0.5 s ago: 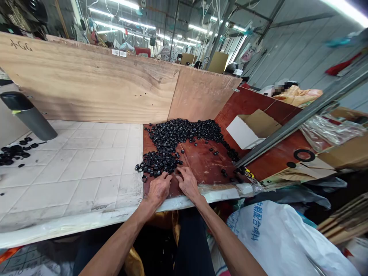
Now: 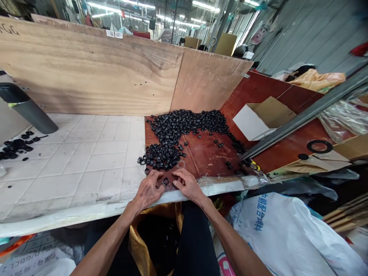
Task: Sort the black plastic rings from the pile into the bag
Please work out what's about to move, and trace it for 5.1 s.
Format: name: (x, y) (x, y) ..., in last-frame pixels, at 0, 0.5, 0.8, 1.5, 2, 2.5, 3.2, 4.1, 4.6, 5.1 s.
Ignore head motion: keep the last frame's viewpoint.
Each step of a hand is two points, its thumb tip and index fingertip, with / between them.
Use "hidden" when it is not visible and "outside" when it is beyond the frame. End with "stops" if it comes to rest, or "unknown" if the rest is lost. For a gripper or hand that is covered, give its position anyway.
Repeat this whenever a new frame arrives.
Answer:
right hand: (175, 181)/(171, 175) (172, 182)/(169, 180) (172, 180)/(168, 176) (169, 182)/(166, 176) (167, 181)/(166, 180) (168, 178)/(165, 175) (171, 176)/(169, 179) (169, 182)/(168, 178) (167, 178)/(167, 182) (169, 179)/(167, 184)

